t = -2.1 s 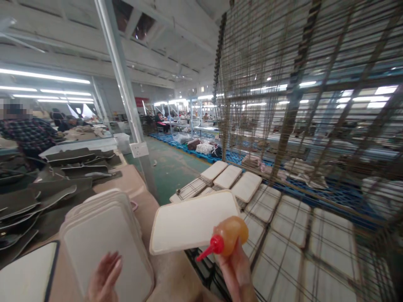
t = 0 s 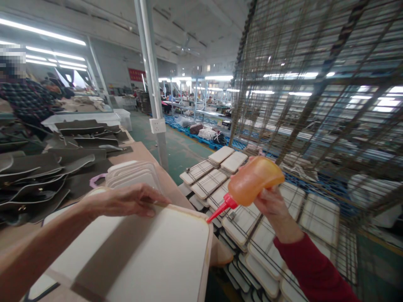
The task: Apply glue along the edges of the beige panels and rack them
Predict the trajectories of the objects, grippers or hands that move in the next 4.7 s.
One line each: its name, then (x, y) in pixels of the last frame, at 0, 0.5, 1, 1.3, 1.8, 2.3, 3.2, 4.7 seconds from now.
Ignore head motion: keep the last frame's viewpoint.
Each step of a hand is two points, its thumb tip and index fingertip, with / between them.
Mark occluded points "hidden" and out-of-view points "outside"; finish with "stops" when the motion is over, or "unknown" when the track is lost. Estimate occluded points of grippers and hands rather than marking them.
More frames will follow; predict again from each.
amber glue bottle with red nozzle: (253, 181) (259, 183) (259, 188) (257, 190) (257, 194) (259, 199) (262, 206) (254, 207)
beige rounded rectangular panel: (135, 254) (134, 253) (133, 250) (133, 250) (133, 247) (133, 245) (134, 245) (148, 238)
left hand: (154, 190)/(163, 188) (156, 216)/(175, 204) (156, 211)/(175, 202) (156, 210)/(175, 204) (154, 209)/(173, 202) (153, 207)/(171, 202) (147, 208)/(166, 199) (151, 205)/(163, 195)
right hand: (260, 189)/(256, 169) (264, 192)/(265, 164) (264, 197)/(264, 170) (261, 199)/(262, 171) (261, 203)/(259, 170) (264, 208)/(262, 174) (266, 216)/(263, 181) (248, 211)/(255, 202)

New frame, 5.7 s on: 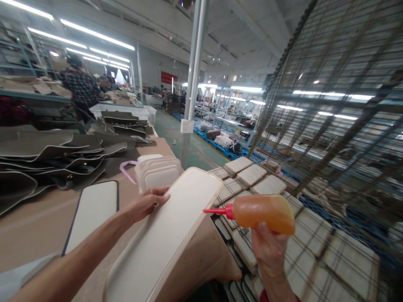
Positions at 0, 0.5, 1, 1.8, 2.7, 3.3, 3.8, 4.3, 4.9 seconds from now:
amber glue bottle with red nozzle: (261, 213) (251, 217) (240, 220) (232, 228) (223, 241) (225, 194) (223, 193) (216, 214) (246, 204)
beige rounded rectangular panel: (167, 232) (160, 235) (155, 238) (160, 221) (156, 211) (153, 220) (158, 233) (160, 233) (175, 228)
left hand: (175, 197)/(180, 190) (171, 194)/(175, 188) (165, 191)/(170, 185) (163, 185)/(166, 181) (158, 180)/(160, 176) (156, 187)/(155, 182) (160, 199)/(171, 187) (161, 199)/(171, 186) (177, 200)/(186, 186)

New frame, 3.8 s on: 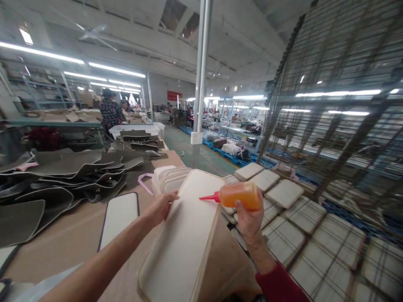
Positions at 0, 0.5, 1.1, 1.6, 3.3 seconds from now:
amber glue bottle with red nozzle: (238, 196) (234, 216) (261, 205) (286, 230) outside
beige rounded rectangular panel: (183, 235) (184, 235) (197, 230) (216, 227) (301, 249)
left hand: (182, 203)/(190, 193) (183, 204)/(190, 192) (197, 204)/(203, 192) (216, 201)/(218, 190) (300, 229)/(296, 219)
right hand: (237, 199)/(253, 187) (231, 221)/(248, 202) (257, 214)/(279, 201) (286, 236)/(305, 221) outside

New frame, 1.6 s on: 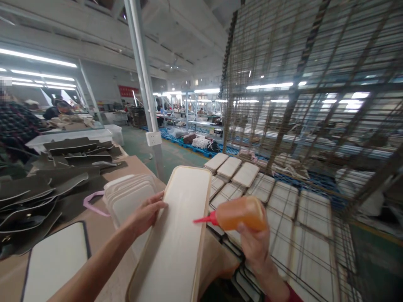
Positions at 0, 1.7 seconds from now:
amber glue bottle with red nozzle: (238, 214) outside
beige rounded rectangular panel: (175, 235) (260, 218)
left hand: (171, 208)/(176, 193) (258, 202)/(255, 195)
right hand: (237, 221)/(252, 200) outside/(402, 270)

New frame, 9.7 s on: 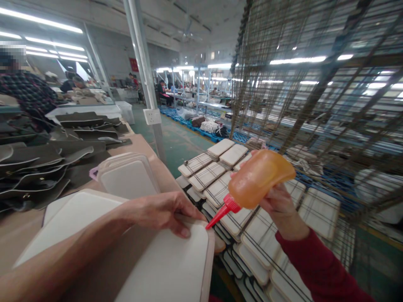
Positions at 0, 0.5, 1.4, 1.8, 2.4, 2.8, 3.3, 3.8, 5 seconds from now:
amber glue bottle with red nozzle: (258, 179) (256, 181) (257, 182) (257, 184) (253, 188) (253, 191) (255, 194) (258, 195) (245, 180)
beige rounded rectangular panel: (120, 256) (114, 252) (122, 247) (126, 249) (128, 251) (128, 249) (128, 245) (130, 240) (149, 225)
left hand: (197, 243)/(211, 237) (189, 241)/(204, 234) (187, 218)/(201, 215) (184, 212)/(197, 210) (177, 204)/(192, 201) (175, 199)/(189, 195) (171, 196)/(186, 190) (166, 187)/(180, 180) (166, 174)/(172, 166)
right hand: (266, 191)/(260, 169) (263, 194)/(257, 155) (259, 190)/(258, 158) (259, 192)/(257, 160) (254, 197)/(252, 162) (255, 200)/(249, 164) (258, 205)/(251, 167) (260, 204)/(267, 172) (242, 187)/(256, 167)

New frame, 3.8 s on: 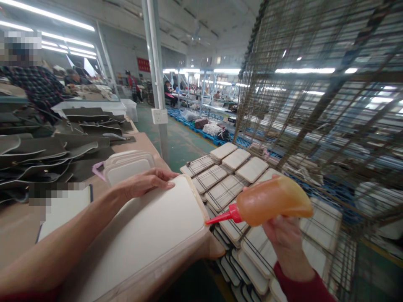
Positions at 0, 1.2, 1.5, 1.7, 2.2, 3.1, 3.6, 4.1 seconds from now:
amber glue bottle with red nozzle: (271, 201) (255, 186) (251, 184) (250, 184) (248, 186) (248, 194) (249, 201) (250, 206)
beige rounded rectangular panel: (139, 239) (155, 225) (156, 223) (157, 222) (161, 223) (165, 222) (168, 213) (168, 208)
left hand: (175, 187)/(188, 181) (175, 175)/(179, 167) (176, 173)/(181, 166) (176, 172)/(181, 166) (177, 168)/(181, 167) (178, 161)/(181, 161) (175, 159)/(179, 159) (173, 155)/(176, 157)
right hand: (273, 211)/(279, 179) (252, 192)/(266, 173) (249, 189)/(260, 170) (248, 190)/(258, 171) (247, 193)/(256, 171) (249, 203)/(252, 178) (251, 211)/(251, 180) (251, 217)/(251, 186)

